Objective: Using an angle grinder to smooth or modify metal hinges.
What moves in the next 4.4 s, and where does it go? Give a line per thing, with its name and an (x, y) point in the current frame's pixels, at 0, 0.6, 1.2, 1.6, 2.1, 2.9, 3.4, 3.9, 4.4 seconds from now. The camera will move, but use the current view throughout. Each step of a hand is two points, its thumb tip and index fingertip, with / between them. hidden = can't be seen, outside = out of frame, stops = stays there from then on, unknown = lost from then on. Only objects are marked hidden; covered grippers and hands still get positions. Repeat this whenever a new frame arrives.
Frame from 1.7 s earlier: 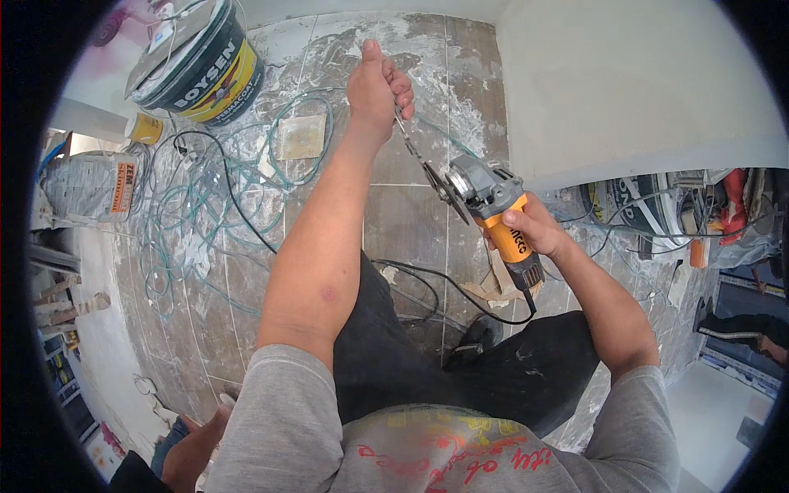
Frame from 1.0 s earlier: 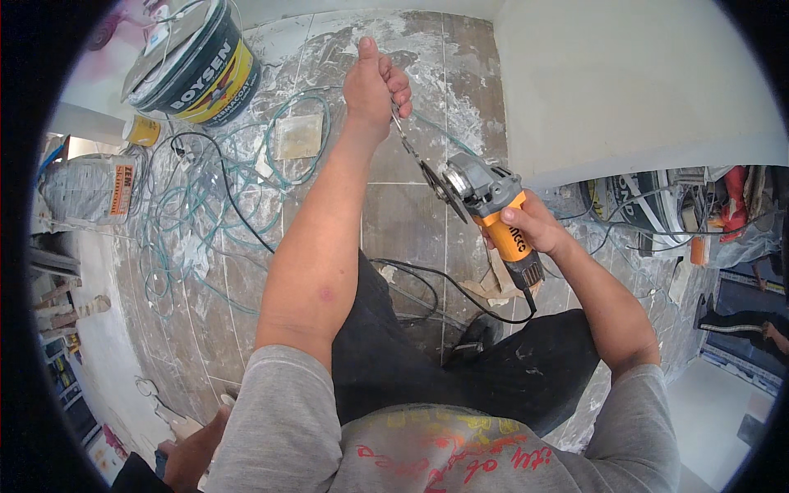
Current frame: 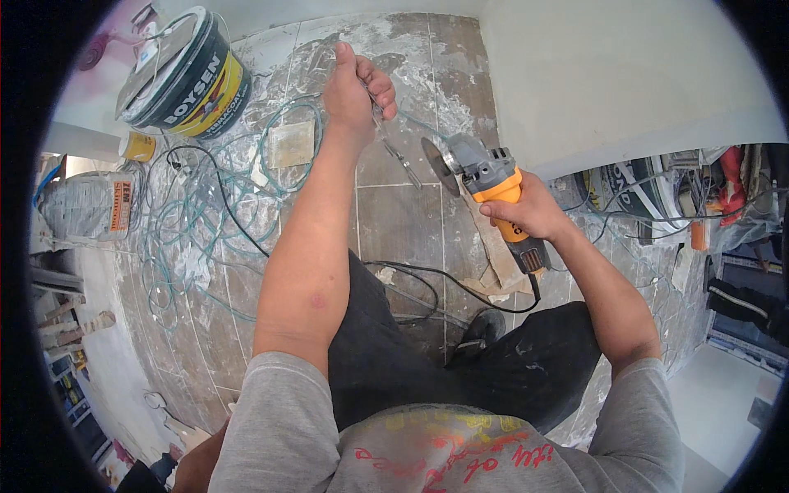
orange angle grinder: (501, 200) (499, 201) (499, 202) (499, 202) (499, 193) (521, 175) (518, 161) (522, 149) (504, 156)
jointed metal hinge: (383, 136) (387, 138) (389, 138) (393, 130) (398, 120) (404, 104) (410, 125) (435, 127) (430, 120)
right hand: (483, 211)/(487, 191) (482, 217)/(486, 193) (480, 219)/(483, 196) (481, 219)/(484, 198) (482, 202)/(489, 189) (506, 162)/(506, 169) (506, 162)/(509, 150) (504, 153)/(514, 138) (495, 147)/(490, 143)

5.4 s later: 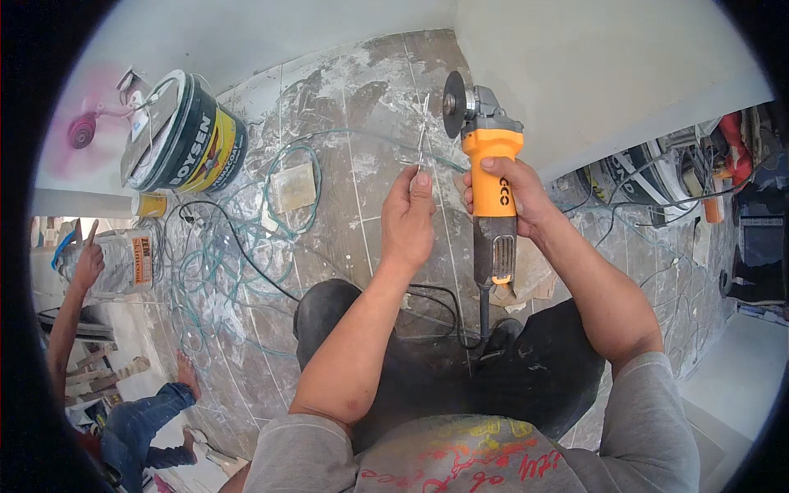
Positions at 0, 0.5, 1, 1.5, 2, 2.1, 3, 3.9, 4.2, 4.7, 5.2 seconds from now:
orange angle grinder: (492, 168) (501, 160) (499, 155) (497, 160) (511, 155) (516, 160) (528, 174) (494, 219) (483, 222) (480, 218) (510, 223)
jointed metal hinge: (422, 145) (417, 161) (422, 171) (403, 170) (404, 170) (396, 186) (381, 144) (348, 165) (357, 170) (363, 168) (390, 163)
left hand: (424, 176)/(418, 170) (410, 176)/(418, 170) (414, 181)/(420, 183) (384, 178)/(384, 190) (392, 189)/(394, 185) (386, 200)/(384, 182) (378, 143)/(373, 134) (286, 113)/(316, 126) (291, 107)/(327, 126) (287, 110)/(331, 131) (327, 125)/(364, 123)
right hand: (484, 162)/(472, 165) (483, 171)/(502, 149) (488, 175)/(517, 149) (494, 185)/(515, 156) (498, 175)/(513, 144) (499, 171)/(510, 144) (513, 167)/(511, 152) (497, 248)/(489, 204) (487, 255)/(479, 211) (484, 249)/(478, 201) (518, 255)/(519, 211)

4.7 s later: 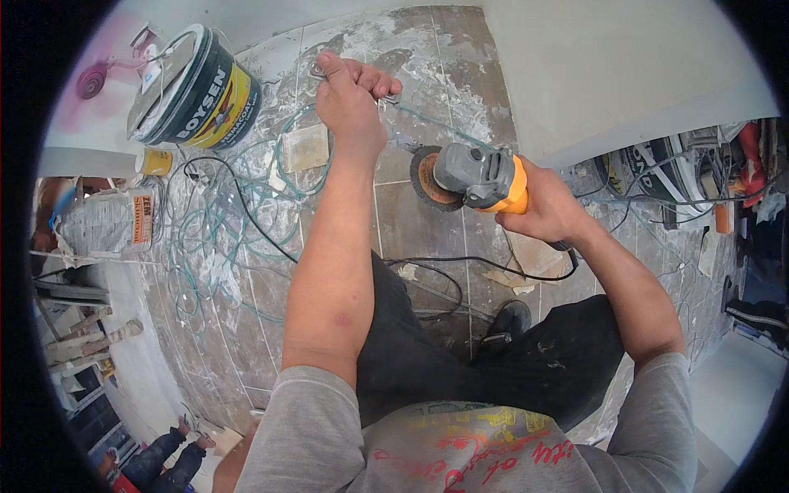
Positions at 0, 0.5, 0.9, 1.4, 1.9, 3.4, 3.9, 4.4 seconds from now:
orange angle grinder: (503, 186) (534, 194) (588, 274) (553, 280) (549, 265) (546, 259) stops
jointed metal hinge: (388, 120) (412, 124) (497, 200) (502, 219) (506, 230) (498, 231) stops
left hand: (314, 52)/(357, 79) (351, 79)/(389, 82) (480, 188)/(476, 180) (486, 215)/(481, 221) (498, 233)/(492, 240) (490, 229)/(473, 226) stops
right hand: (505, 218)/(502, 170) (540, 228)/(543, 184) (575, 292)/(587, 268) (543, 294)/(561, 288) (539, 280)/(557, 275) (540, 276)/(559, 269) stops

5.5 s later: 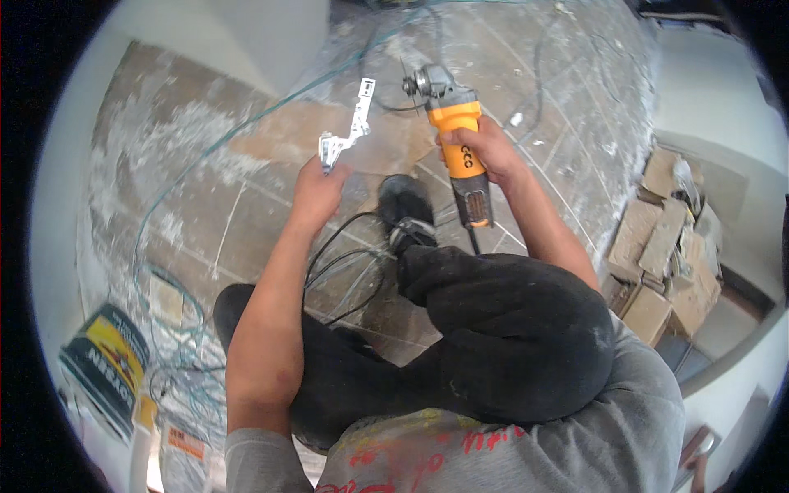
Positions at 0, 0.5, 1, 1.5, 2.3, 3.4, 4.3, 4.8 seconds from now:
orange angle grinder: (457, 138) (507, 119) (521, 118) (493, 118) (492, 136) (431, 142) (429, 142) (428, 135)
jointed metal hinge: (349, 139) (429, 149) (448, 135) (428, 142) (378, 140) (354, 162) (345, 161) (329, 161)
left hand: (350, 164)/(341, 171) (467, 205)/(445, 157) (451, 210)/(426, 175) (440, 209)/(410, 177) (357, 165)/(366, 175) (334, 177)/(333, 186) (324, 173)/(326, 187) (300, 177)/(302, 191)
right hand: (444, 139)/(442, 129) (515, 104)/(506, 101) (530, 98)/(519, 92) (506, 101)/(486, 102) (489, 124)/(479, 115) (440, 166)/(452, 140) (436, 166)/(448, 138) (435, 161)/(446, 130)

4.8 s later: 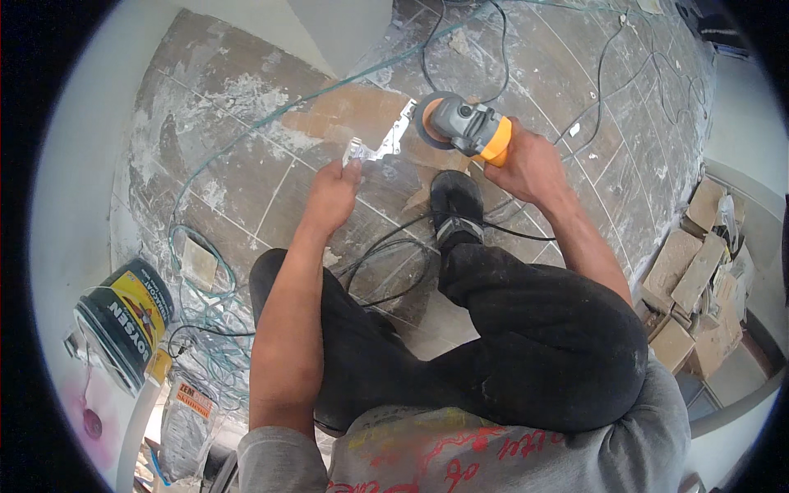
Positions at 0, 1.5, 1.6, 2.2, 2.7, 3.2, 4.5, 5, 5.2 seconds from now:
orange angle grinder: (488, 136) (503, 158) (504, 158) (497, 155) stops
jointed metal hinge: (385, 148) (417, 163) stops
left hand: (354, 160)/(353, 174) (394, 167)/(392, 183) (398, 165)/(395, 183) stops
right hand: (493, 163)/(507, 132) (509, 184)/(522, 155) (510, 185)/(523, 158) (505, 181)/(518, 152) stops

